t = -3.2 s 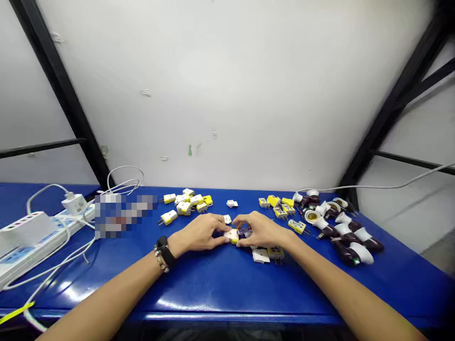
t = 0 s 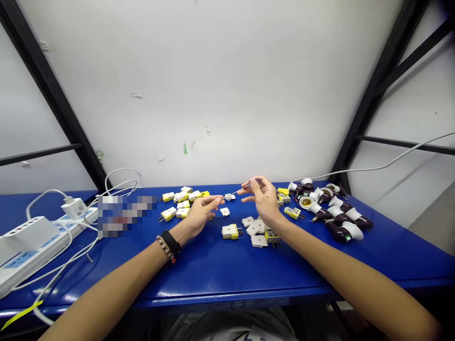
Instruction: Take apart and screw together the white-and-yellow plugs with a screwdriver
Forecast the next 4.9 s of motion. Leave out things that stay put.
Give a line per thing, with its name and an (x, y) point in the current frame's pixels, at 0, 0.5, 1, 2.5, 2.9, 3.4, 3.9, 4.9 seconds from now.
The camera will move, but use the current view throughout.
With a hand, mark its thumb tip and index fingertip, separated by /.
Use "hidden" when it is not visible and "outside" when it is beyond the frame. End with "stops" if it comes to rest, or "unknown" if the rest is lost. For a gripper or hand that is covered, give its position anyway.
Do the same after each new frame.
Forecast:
small screwdriver: (242, 189) (241, 192) (236, 206) (229, 206) (229, 208) (229, 208) (229, 206) (241, 202)
white-and-yellow plug: (230, 231) (230, 231) (230, 231) (231, 232) (230, 232) (230, 232) (231, 231) (231, 219)
left hand: (223, 198)/(224, 197) (229, 206)/(229, 204) (231, 214)/(231, 219) (231, 223)/(230, 228) (226, 223)/(233, 230) (228, 222)/(234, 229) (229, 221)/(230, 229) (232, 221)/(236, 215)
right hand: (250, 177)/(249, 183) (249, 177)/(249, 182) (235, 193)/(232, 194) (225, 206)/(225, 204) (226, 204)/(224, 202) (227, 203)/(222, 200) (227, 202)/(224, 201) (230, 208)/(233, 204)

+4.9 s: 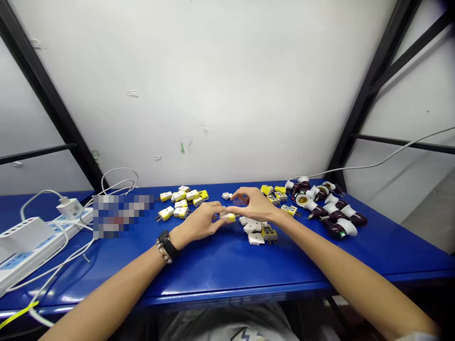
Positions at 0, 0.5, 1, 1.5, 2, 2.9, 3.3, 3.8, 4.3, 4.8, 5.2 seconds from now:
small screwdriver: (238, 200) (237, 198) (256, 186) hidden hidden (239, 219) (241, 223) (240, 218) stops
white-and-yellow plug: (228, 217) (228, 209) (192, 193) (186, 191) (182, 190) stops
yellow plug body: (274, 200) (274, 200) (272, 200) (271, 200) (247, 207) (231, 228) (229, 234) (230, 228) stops
white plug cover: hidden hidden (223, 210) (223, 210) (223, 215) (224, 223) stops
left hand: (230, 219)/(234, 213) (226, 212)/(234, 205) (203, 190)/(204, 186) (196, 193)/(198, 186) (228, 225)/(236, 220) (223, 221)/(230, 218) (220, 225)/(224, 222) (223, 229)/(229, 225) (225, 229)/(230, 223) (230, 226)/(232, 224) (223, 216)/(227, 211)
right hand: (227, 206)/(231, 202) (226, 203)/(230, 207) (247, 188)/(253, 189) (270, 205)/(270, 198) (250, 213)/(248, 203) (233, 241)/(230, 227) (237, 244)/(238, 231) (233, 236)/(238, 227) (234, 236)/(238, 228) (233, 235)/(238, 228) (233, 232)/(238, 223)

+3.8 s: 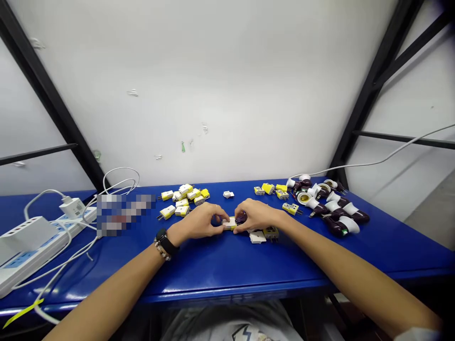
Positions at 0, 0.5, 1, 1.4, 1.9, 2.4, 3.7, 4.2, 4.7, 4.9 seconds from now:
small screwdriver: (241, 217) (241, 217) (240, 217) (240, 215) (241, 196) (244, 193) (239, 184) (236, 198) (233, 203) (233, 203)
left hand: (223, 227)/(230, 223) (226, 227)/(231, 222) (231, 225)/(233, 222) (224, 214)/(227, 210) (211, 216)/(210, 218) (217, 203)/(215, 206) (223, 196)/(222, 194) (230, 207)/(231, 206) (233, 215)/(232, 216) (232, 215)/(231, 217)
right hand: (234, 234)/(238, 225) (234, 235)/(238, 226) (234, 234)/(239, 227) (234, 230)/(238, 221) (233, 198)/(235, 200) (239, 180)/(241, 187) (248, 172)/(246, 178) (236, 187)/(236, 192) (229, 195)/(230, 197) (228, 196)/(229, 197)

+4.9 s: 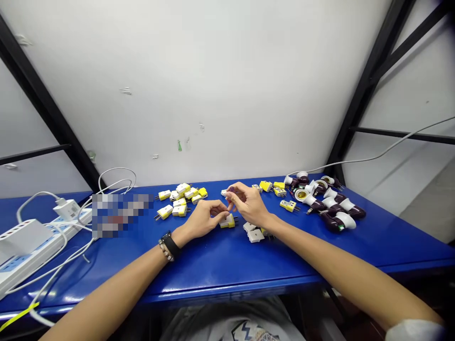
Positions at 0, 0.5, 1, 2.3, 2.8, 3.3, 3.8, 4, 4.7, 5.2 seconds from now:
small screwdriver: (230, 201) (227, 199) (227, 199) (226, 201) (226, 201) (265, 173) hidden hidden hidden (239, 202)
yellow plug body: (228, 223) (228, 222) (228, 223) (227, 223) (227, 223) (200, 190) (190, 193) stops
white plug cover: (226, 221) (226, 220) (226, 220) (225, 220) (226, 220) (199, 188) (195, 189) (194, 189) (189, 191) (189, 191)
yellow plug body: (256, 188) (256, 188) (256, 188) (256, 188) (256, 188) (256, 188) (255, 189) (248, 193) (232, 200) (233, 207)
white plug cover: (224, 192) (224, 192) (224, 192) (224, 192) (224, 192) (224, 192) (224, 192) (224, 192) (224, 202) (224, 209)
left hand: (230, 213)/(229, 215) (227, 213)/(229, 218) (229, 214)/(228, 218) (224, 214)/(228, 219) (227, 217)/(231, 215) (203, 193)/(204, 188) (198, 195)/(200, 186) (215, 200)/(222, 190) (226, 206)/(230, 196) (227, 212)/(227, 208)
right hand: (225, 194)/(226, 195) (223, 194)/(223, 193) (220, 196)/(222, 198) (221, 194)/(221, 195) (222, 191)/(224, 193) (262, 176)/(261, 175) (254, 193)/(253, 188) (249, 195)/(247, 193) (242, 204)/(238, 202) (233, 213)/(233, 204)

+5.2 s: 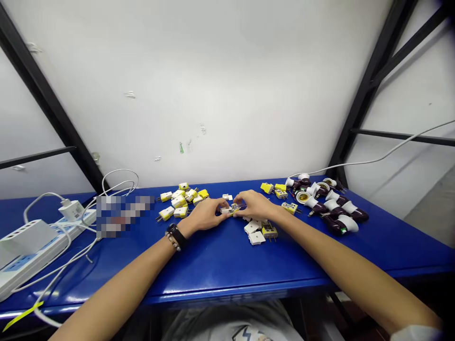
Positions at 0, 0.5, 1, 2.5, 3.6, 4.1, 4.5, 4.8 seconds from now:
small screwdriver: (240, 204) (239, 212) (237, 215) (241, 185) (240, 186) (239, 187) (234, 194) (229, 205)
yellow plug body: (234, 209) (231, 220) (230, 226) stops
white plug cover: (225, 211) (226, 219) (227, 223) stops
left hand: (228, 214)/(228, 210) (230, 226)/(228, 220) (231, 231)/(230, 222) (224, 205)/(216, 204) (227, 206)/(219, 197) (227, 207)/(221, 197) (227, 203)/(226, 199) (229, 209)/(228, 212)
right hand: (234, 215)/(234, 206) (234, 228)/(229, 217) (234, 233)/(231, 221) (242, 174)/(240, 180) (243, 174)/(242, 182) (241, 176)/(239, 184) (234, 185)/(234, 193) (229, 192)/(229, 199)

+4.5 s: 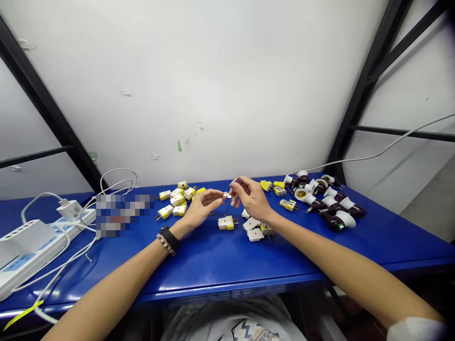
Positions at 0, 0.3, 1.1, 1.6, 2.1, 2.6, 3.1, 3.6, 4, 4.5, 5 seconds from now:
small screwdriver: (232, 191) (227, 202) stops
left hand: (225, 201)/(224, 196) (227, 206)/(226, 209) (229, 216)/(226, 220) (227, 214)/(224, 220) (225, 216)/(226, 221) (224, 216)/(225, 220) (227, 217)/(229, 219) stops
right hand: (231, 182)/(232, 190) (226, 190)/(227, 197) (222, 197)/(220, 194) (221, 197)/(219, 192) (222, 197)/(218, 194) (221, 197)/(219, 196) (223, 195)/(221, 200) stops

